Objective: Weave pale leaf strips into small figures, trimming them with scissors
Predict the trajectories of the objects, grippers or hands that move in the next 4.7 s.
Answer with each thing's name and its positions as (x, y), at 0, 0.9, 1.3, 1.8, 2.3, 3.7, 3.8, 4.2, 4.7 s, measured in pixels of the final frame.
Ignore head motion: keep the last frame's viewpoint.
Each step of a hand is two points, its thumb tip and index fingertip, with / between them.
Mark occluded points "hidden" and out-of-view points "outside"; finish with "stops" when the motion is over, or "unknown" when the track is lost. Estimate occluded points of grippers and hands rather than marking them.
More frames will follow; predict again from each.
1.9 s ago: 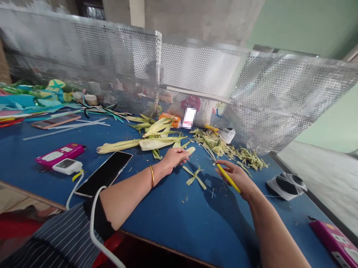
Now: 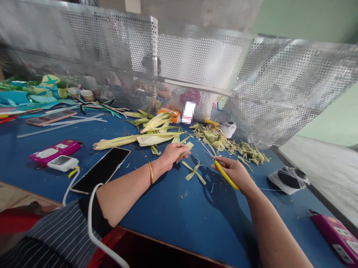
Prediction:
pale leaf strip: (186, 150) (184, 149) (204, 158) (220, 151) (200, 148) stops
left hand: (190, 147)/(189, 150) (189, 145)/(188, 146) (208, 158)/(206, 161) (201, 155)/(199, 159) (207, 156)/(204, 161) (206, 163)/(206, 160) (209, 163)/(207, 161) (206, 159)/(201, 159) (205, 161)/(202, 162)
right hand: (209, 167)/(211, 160) (216, 167)/(217, 162) (208, 156)/(206, 155) (234, 148)/(230, 150) (208, 163)/(203, 161) (207, 160)/(212, 156) (207, 161)/(212, 156) (209, 160)/(210, 154) (208, 161)/(204, 164)

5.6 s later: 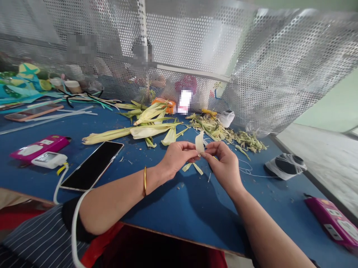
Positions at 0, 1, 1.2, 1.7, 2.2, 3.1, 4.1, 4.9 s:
right hand: (203, 153)/(207, 149) (201, 152)/(207, 149) (201, 153)/(208, 151) (204, 152)/(202, 156) (204, 152)/(201, 155) (205, 153)/(199, 155) (204, 151)/(204, 157) (205, 150)/(207, 148)

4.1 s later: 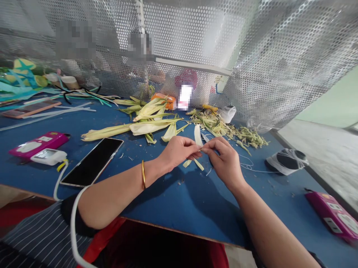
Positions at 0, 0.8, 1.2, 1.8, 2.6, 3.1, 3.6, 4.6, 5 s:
right hand: (205, 147)/(204, 152) (206, 145)/(208, 143) (203, 147)/(206, 146) (204, 147)/(202, 149) (203, 146)/(203, 149) (203, 146)/(207, 146) (204, 147)/(206, 147) (203, 148)/(203, 153) (203, 148)/(201, 151)

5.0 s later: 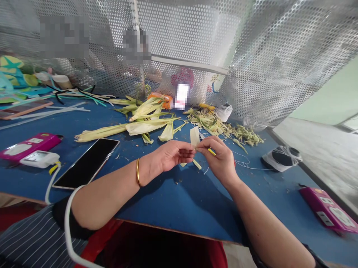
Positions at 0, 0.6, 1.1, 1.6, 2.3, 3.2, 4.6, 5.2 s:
pale leaf strip: (195, 138) (203, 140) (198, 136) (196, 137) (199, 140) stops
right hand: (200, 147)/(199, 150) (201, 146)/(201, 149) (201, 146)/(199, 147) (202, 147)/(198, 149) (201, 146)/(207, 137) (203, 146)/(200, 149) stops

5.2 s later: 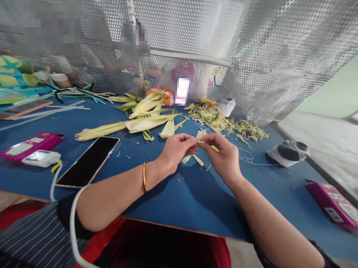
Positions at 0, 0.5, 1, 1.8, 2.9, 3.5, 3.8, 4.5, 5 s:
pale leaf strip: (200, 136) (199, 139) (201, 140) (198, 140) (199, 139) (200, 142) stops
right hand: (201, 142)/(201, 143) (203, 142)/(200, 146) (201, 143)/(204, 145) (203, 142)/(202, 145) (202, 143)/(205, 138) (202, 142)/(203, 142) (203, 141)/(206, 136) (200, 143)/(203, 144) (199, 144)/(199, 144)

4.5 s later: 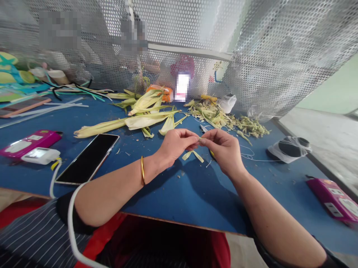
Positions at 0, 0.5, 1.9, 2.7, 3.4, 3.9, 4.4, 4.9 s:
cross-shaped woven leaf figure: (192, 153) (192, 153) (193, 136) (190, 138) (194, 138) (194, 140) (189, 136) (195, 140)
left hand: (200, 138)/(200, 140) (199, 140)/(199, 142) (193, 136)/(196, 137) (200, 134)/(200, 136) (206, 140)/(205, 137) (207, 136)/(205, 139) (200, 131)/(198, 135) (203, 140)/(203, 143)
right hand: (200, 139)/(203, 140) (199, 141)/(199, 141) (201, 139)/(201, 141) (201, 141)/(201, 144) (203, 138)/(203, 140) (203, 137)/(203, 140) (200, 145)/(191, 143) (202, 139)/(204, 143)

